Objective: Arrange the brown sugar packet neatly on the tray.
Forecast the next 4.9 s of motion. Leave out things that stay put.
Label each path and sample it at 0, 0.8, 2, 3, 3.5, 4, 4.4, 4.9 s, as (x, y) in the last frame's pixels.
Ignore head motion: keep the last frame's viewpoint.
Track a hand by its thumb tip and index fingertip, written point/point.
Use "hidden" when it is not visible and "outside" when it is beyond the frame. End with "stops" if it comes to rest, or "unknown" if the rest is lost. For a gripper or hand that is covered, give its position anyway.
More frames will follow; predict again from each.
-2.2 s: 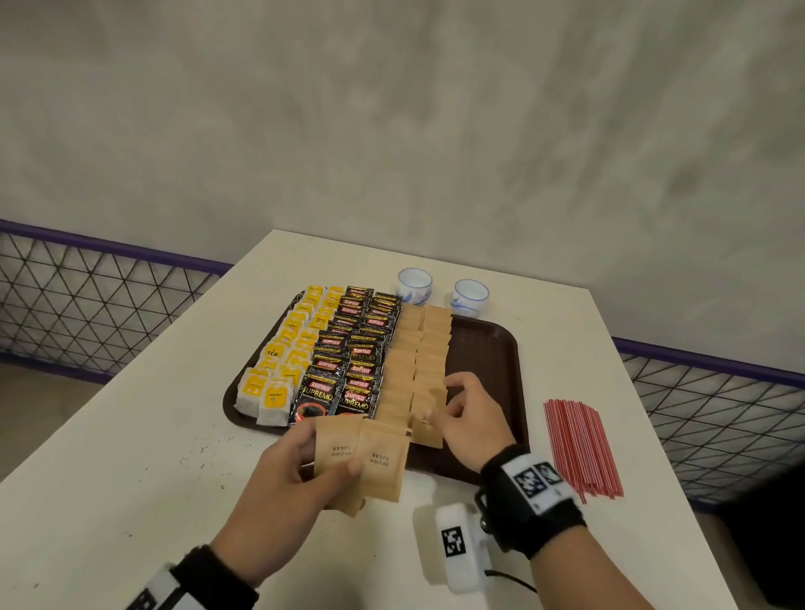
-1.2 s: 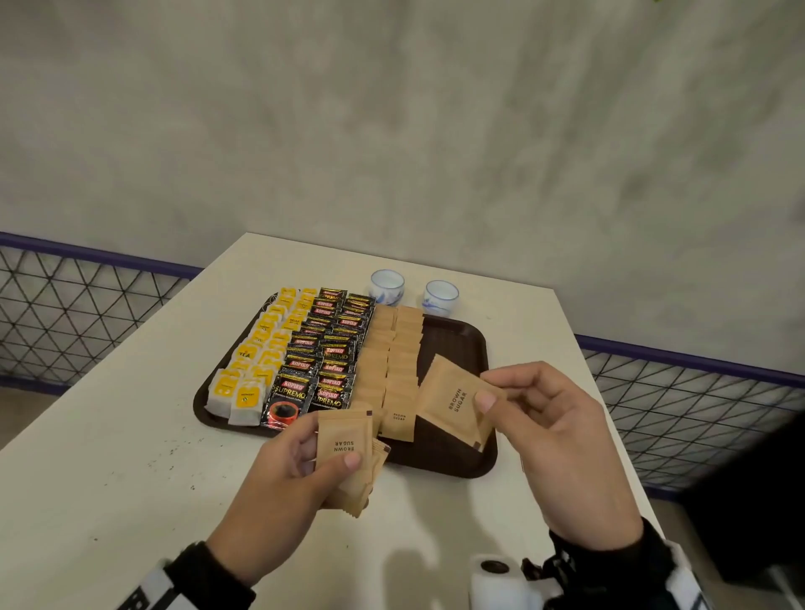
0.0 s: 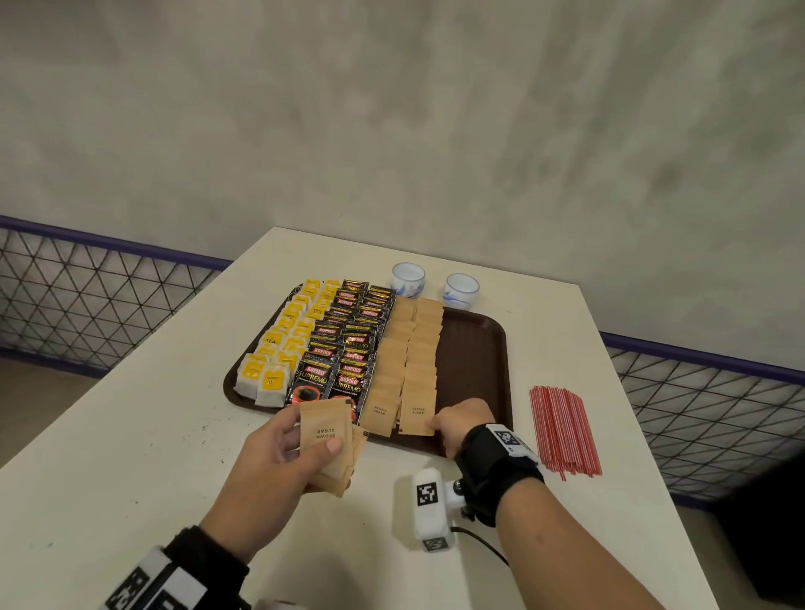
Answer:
brown sugar packet: (323, 434) (347, 434) (446, 406) (415, 418) (407, 417) stops
brown sugar packet: (341, 467) (362, 468) (343, 457) (290, 442) (337, 432) (371, 429) (398, 414) (439, 397)
left hand: (339, 442)/(338, 405) (359, 441)/(358, 405) (359, 460)/(348, 418) (298, 446)/(297, 413) (354, 439)/(359, 400) (375, 407)/(369, 379) (369, 387)/(372, 375) (405, 447)/(421, 421)
right hand: (426, 425)/(432, 429) (426, 417)/(438, 421) (470, 411)/(477, 408) (431, 429)/(425, 424) (389, 403)/(392, 398) (382, 434)/(377, 405) (415, 418)/(414, 378) (456, 408)/(455, 380)

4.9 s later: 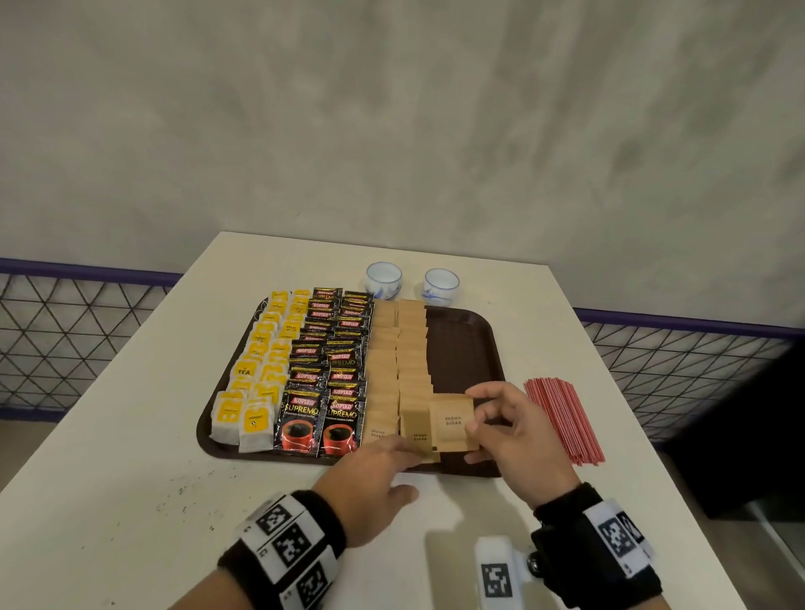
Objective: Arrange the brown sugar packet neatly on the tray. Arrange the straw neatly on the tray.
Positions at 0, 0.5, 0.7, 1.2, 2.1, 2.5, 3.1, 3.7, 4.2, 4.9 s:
brown sugar packet: (453, 421) (436, 434) (432, 436) (420, 438) stops
bunch of red straws: (566, 419) (566, 419) (566, 419) (566, 419) (566, 419) (546, 411) (540, 397) (594, 417) (585, 417) (578, 415)
left hand: (420, 477)/(430, 443) (420, 478)/(424, 446) (410, 459)/(416, 432) (416, 466)/(420, 422) (342, 481)/(346, 447) (272, 530)/(280, 479) (253, 551)/(262, 501) (236, 546)/(239, 514) (221, 578)/(224, 537) (220, 563)/(224, 522)
right hand: (468, 427)/(465, 399) (458, 433)/(451, 401) (458, 436)/(441, 400) (427, 452)/(435, 416) (539, 410)/(574, 385) (527, 416)/(570, 394) (545, 416)/(552, 417) (571, 413)/(571, 401) (556, 409)/(560, 397) (553, 401)/(560, 391)

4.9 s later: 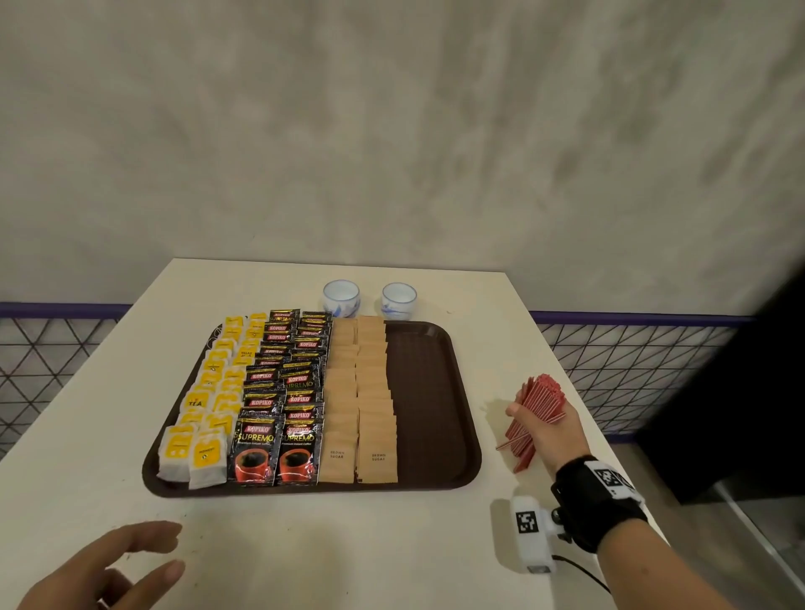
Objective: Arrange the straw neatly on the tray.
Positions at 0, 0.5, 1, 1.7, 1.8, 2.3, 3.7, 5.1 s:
bunch of red straws: (533, 418) (526, 412) (518, 407) (496, 375) (472, 370) (428, 376) (411, 392) (427, 395)
left hand: outside/(170, 567) (163, 609)/(168, 567) (160, 608)/(165, 564) outside/(169, 560) outside/(169, 562) outside outside/(136, 594) (407, 433)/(390, 389)
right hand: (509, 406)/(516, 396) (501, 403)/(507, 395) (493, 406)/(499, 400) (477, 380)/(478, 369) (456, 382)/(458, 371) (406, 395)/(425, 388) (397, 377)/(435, 364) (435, 364)/(400, 353)

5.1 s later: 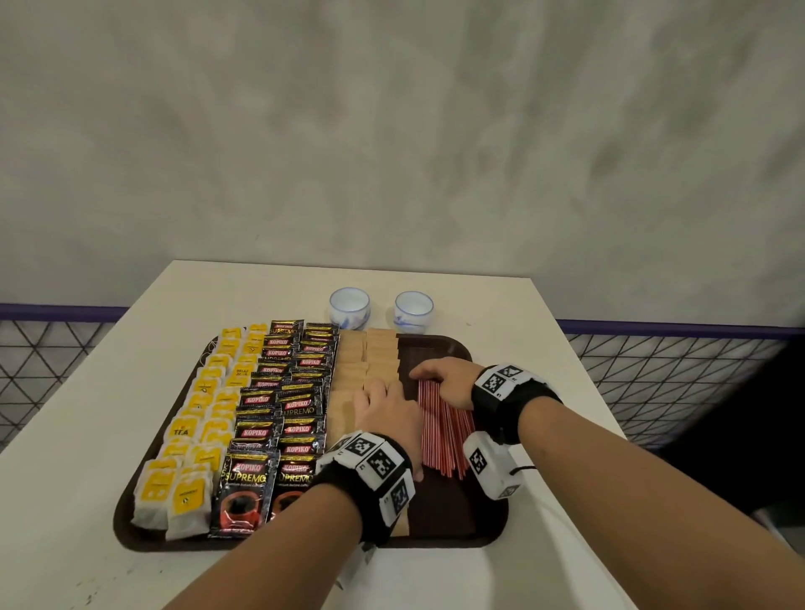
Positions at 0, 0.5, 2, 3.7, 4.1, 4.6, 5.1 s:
bunch of red straws: (444, 428) (442, 428) (469, 433) (456, 499) stops
dark brown tray with packets: (323, 429) (323, 429) (323, 429) (319, 487) (315, 507) (320, 490) (320, 490)
left hand: (420, 471)/(402, 417) (441, 480)/(406, 425) (476, 486)/(452, 379) outside/(106, 530) outside/(66, 564) unknown
right hand: (453, 389)/(414, 374) (452, 390)/(416, 372) (465, 390)/(443, 374) (520, 558)/(490, 524) (535, 545)/(518, 507) (364, 337)/(356, 309) (393, 319)/(397, 304)

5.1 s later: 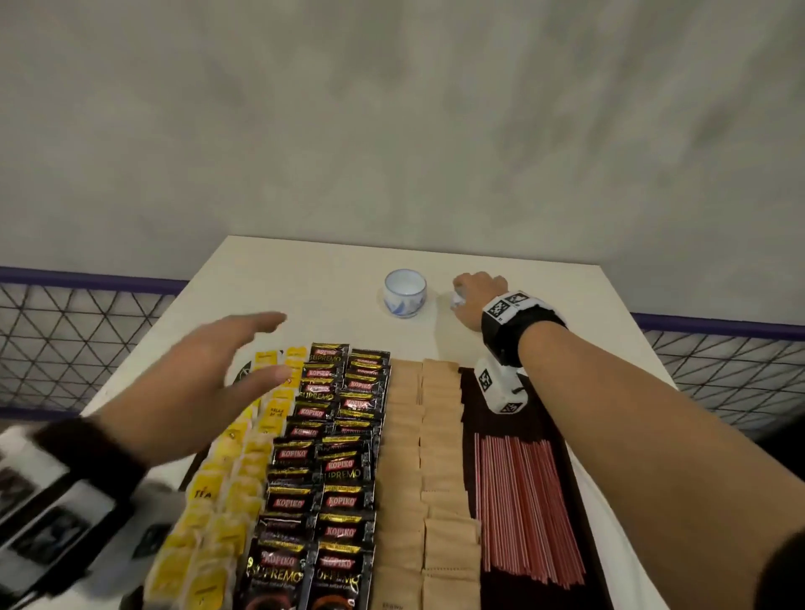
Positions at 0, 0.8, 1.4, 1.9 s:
blue and white cup: (405, 292) (440, 297) (584, 377) (607, 437)
blue and white cup: (465, 298) (529, 316) (647, 447) (659, 553)
left hand: (292, 371)/(296, 314) (442, 302)/(455, 296) (575, 378)/(585, 367) (588, 437)/(588, 440)
right hand: (452, 305)/(455, 289) (534, 322)/(533, 324) (667, 463)/(640, 461) (677, 572)/(638, 563)

